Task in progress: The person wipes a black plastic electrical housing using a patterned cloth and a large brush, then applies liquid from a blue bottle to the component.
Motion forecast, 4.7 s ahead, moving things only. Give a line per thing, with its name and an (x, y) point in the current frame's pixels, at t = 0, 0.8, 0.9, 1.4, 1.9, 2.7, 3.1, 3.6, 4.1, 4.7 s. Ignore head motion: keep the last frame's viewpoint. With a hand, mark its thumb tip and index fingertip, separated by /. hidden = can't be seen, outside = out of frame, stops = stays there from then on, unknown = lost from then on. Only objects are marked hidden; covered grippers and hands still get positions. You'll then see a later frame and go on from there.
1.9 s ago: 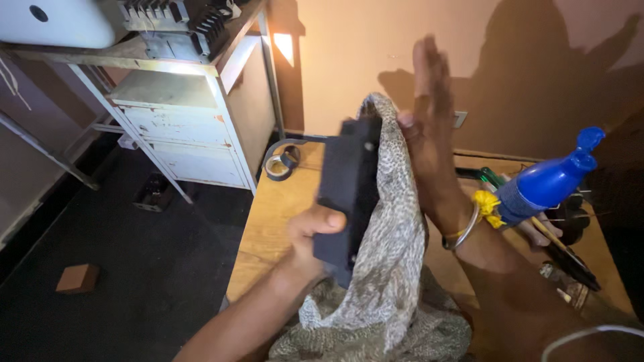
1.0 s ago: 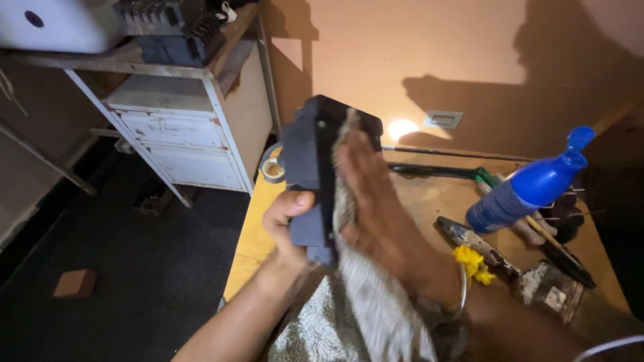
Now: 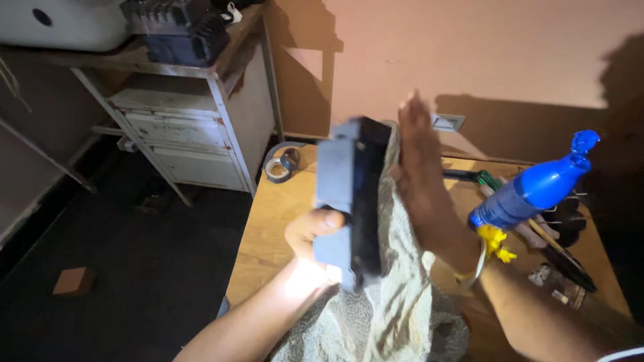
black plastic electrical housing: (352, 201) (384, 147) (349, 257) (394, 146) (338, 191) (354, 261) (334, 185) (351, 195) (361, 210) (371, 217)
grey patterned cloth: (392, 287) (371, 295) (389, 286) (377, 299) (373, 307) (394, 291) (364, 305) (403, 287) (406, 285) (417, 286)
left hand: (328, 218)/(365, 190) (333, 207)/(364, 206) (355, 220)/(386, 227) (335, 204)/(373, 188) (319, 212)/(350, 169) (350, 220)/(384, 209) (312, 194)/(355, 173) (325, 207)/(367, 185) (343, 215)/(390, 203) (347, 222)/(394, 209)
right hand: (390, 166)/(403, 103) (365, 259)/(353, 175) (370, 208)/(370, 118) (363, 255)/(347, 161) (363, 240)/(366, 153) (374, 224)/(376, 122) (361, 250)/(356, 163) (378, 200)/(398, 127) (386, 181)/(414, 101) (401, 168)/(423, 84)

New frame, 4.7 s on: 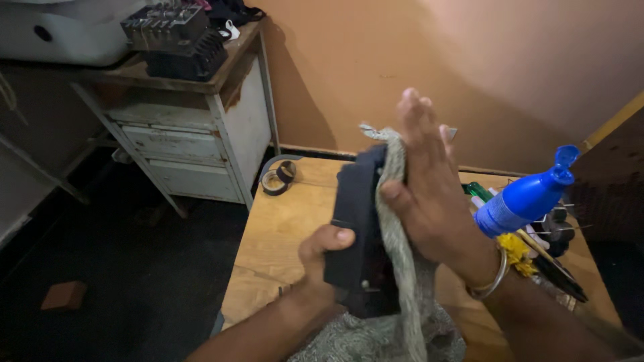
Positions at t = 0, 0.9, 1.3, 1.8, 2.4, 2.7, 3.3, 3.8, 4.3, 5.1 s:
black plastic electrical housing: (362, 229) (328, 199) (354, 222) (345, 245) (347, 230) (345, 209) (357, 219) (389, 170) (331, 199) (349, 236)
grey patterned cloth: (408, 297) (369, 307) (403, 303) (395, 306) (376, 319) (393, 311) (400, 313) (354, 316) (362, 305) (377, 317)
left hand: (339, 234)/(385, 220) (293, 201)/(344, 179) (334, 225)/(380, 212) (335, 238)/(377, 217) (330, 221)/(370, 201) (313, 215)/(362, 191) (333, 219)/(365, 215) (338, 224)/(374, 212) (295, 206)/(341, 178) (340, 238)/(382, 214)
right hand: (389, 182)/(407, 102) (359, 245)/(371, 169) (375, 203)/(398, 125) (361, 229)/(360, 135) (368, 279)/(344, 196) (377, 226)/(386, 152) (380, 203)/(393, 132) (356, 282)/(345, 192) (362, 261)/(371, 185) (364, 265)/(363, 171)

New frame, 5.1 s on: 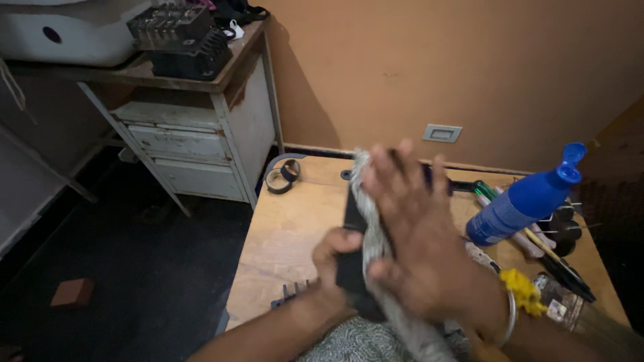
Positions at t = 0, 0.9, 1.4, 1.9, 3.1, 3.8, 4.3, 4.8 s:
black plastic electrical housing: (357, 236) (333, 194) (344, 204) (345, 192) (329, 178) (329, 177) (315, 169) (307, 136)
grey patterned cloth: (387, 317) (354, 292) (361, 328) (357, 323) (374, 338) stops
large worn paintbrush: (551, 301) (551, 301) (551, 301) (551, 301) (562, 285) (473, 185) (452, 152) (400, 162)
left hand: (348, 238)/(390, 214) (290, 197)/(334, 165) (304, 207)/(349, 185) (292, 197)/(332, 165) (278, 168)/(313, 152) (284, 171)/(318, 152) (263, 173)/(300, 155) (276, 168)/(317, 155)
right hand: (373, 265)/(373, 171) (370, 315)/(351, 238) (373, 252)/(373, 177) (408, 291)/(399, 266) (560, 312)/(552, 270) (454, 169)/(458, 168) (449, 130)/(455, 127) (426, 128)/(430, 111)

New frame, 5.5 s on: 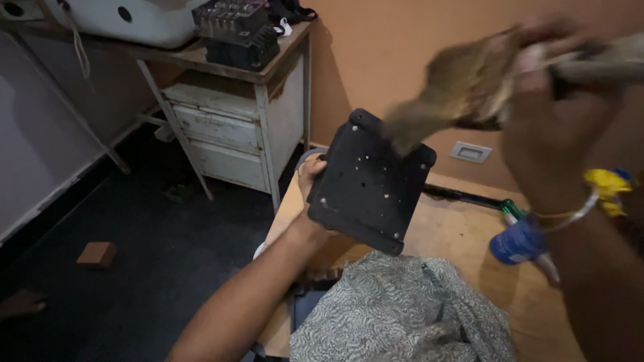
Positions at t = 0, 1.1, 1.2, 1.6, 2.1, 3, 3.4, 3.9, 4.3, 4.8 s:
black plastic electrical housing: (370, 183) (353, 158) (355, 162) (374, 174) (400, 206) (406, 217) (407, 217) (408, 213) (382, 185) (374, 175)
large worn paintbrush: (503, 80) (473, 312) (493, 319) (493, 319) (493, 319) (493, 319) (493, 319) (493, 319) (493, 319) (497, 326)
blue flip-top bottle: (528, 236) (528, 236) (528, 236) (570, 220) (548, 203) (454, 191) (461, 188) (520, 149) (520, 211) (528, 213)
left hand: (320, 159)/(359, 148) (298, 153)/(334, 148) (299, 154)/(335, 141) (320, 157)/(349, 151) (348, 179)/(393, 178) (354, 183)/(405, 188) (354, 186)/(408, 189) (354, 184)/(403, 188) (327, 167)/(364, 166) (320, 159)/(352, 164)
right hand: (525, 60)/(539, 63) (495, 319)/(497, 315) (513, 292)/(519, 273) (545, 243)/(615, 196) (511, 228)/(543, 183) (469, 223)/(448, 170) (466, 213)/(449, 169) (502, 187)/(523, 116) (504, 226)/(542, 184) outside/(500, 288)

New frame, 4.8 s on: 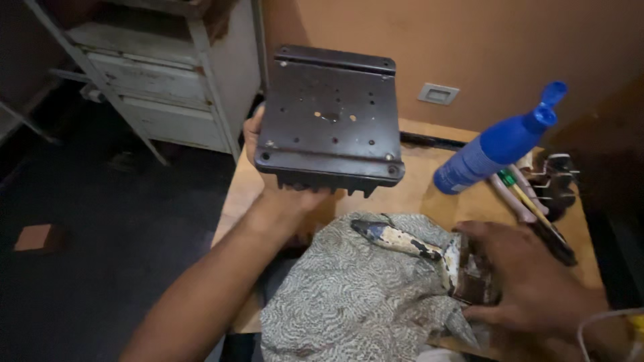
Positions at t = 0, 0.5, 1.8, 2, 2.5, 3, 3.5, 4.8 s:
black plastic electrical housing: (330, 119) (333, 121) (358, 135) (362, 140) (362, 148) (358, 153) (364, 158) (349, 132)
grey patterned cloth: (362, 297) (394, 288) (433, 270) (432, 258) (386, 271) (392, 269) (400, 271) (358, 267)
large worn paintbrush: (463, 265) (576, 273) hidden hidden (556, 236) stops
left hand: (263, 104)/(303, 106) (268, 108)/(308, 111) (291, 117)/(348, 106) (297, 125)/(354, 110) (304, 132)/(366, 125) (311, 137)/(366, 122) (314, 141)/(367, 123) (282, 115)/(335, 107)
right hand: (466, 308)/(466, 227) (564, 319)/(559, 236) (585, 202)/(577, 192) (554, 156)/(562, 138) (398, 176)/(401, 154) (403, 212)/(393, 123) (403, 201)/(410, 101) (379, 309)/(335, 220)

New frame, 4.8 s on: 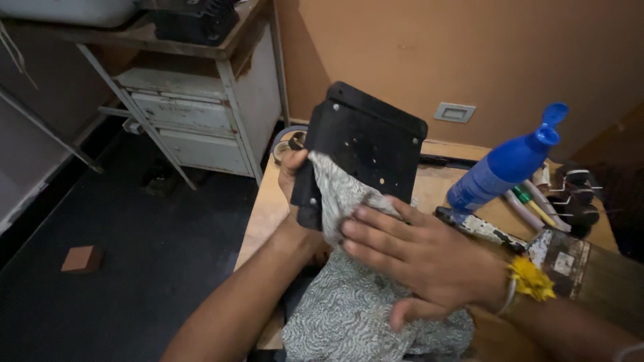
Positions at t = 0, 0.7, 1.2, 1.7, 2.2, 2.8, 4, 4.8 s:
black plastic electrical housing: (360, 159) (348, 186) (348, 185) (328, 152) (325, 162) (324, 130) (349, 125) (370, 175)
grey patterned cloth: (362, 282) (393, 275) (393, 278) (367, 278) (375, 277) (368, 274) (373, 274) (387, 282)
left hand: (299, 145)/(347, 137) (315, 169)/(351, 126) (320, 163)/(361, 125) (283, 138)/(333, 108) (283, 144)/(319, 113) (266, 140)/(310, 127) (301, 172)/(339, 160) (362, 172)/(375, 135)
right hand: (392, 327)/(349, 240) (354, 213)/(353, 113) (358, 200)/(351, 118) (354, 232)/(376, 149) (360, 249)/(340, 155) (350, 269)/(332, 183) (329, 262)/(292, 186) (405, 165)/(383, 105)

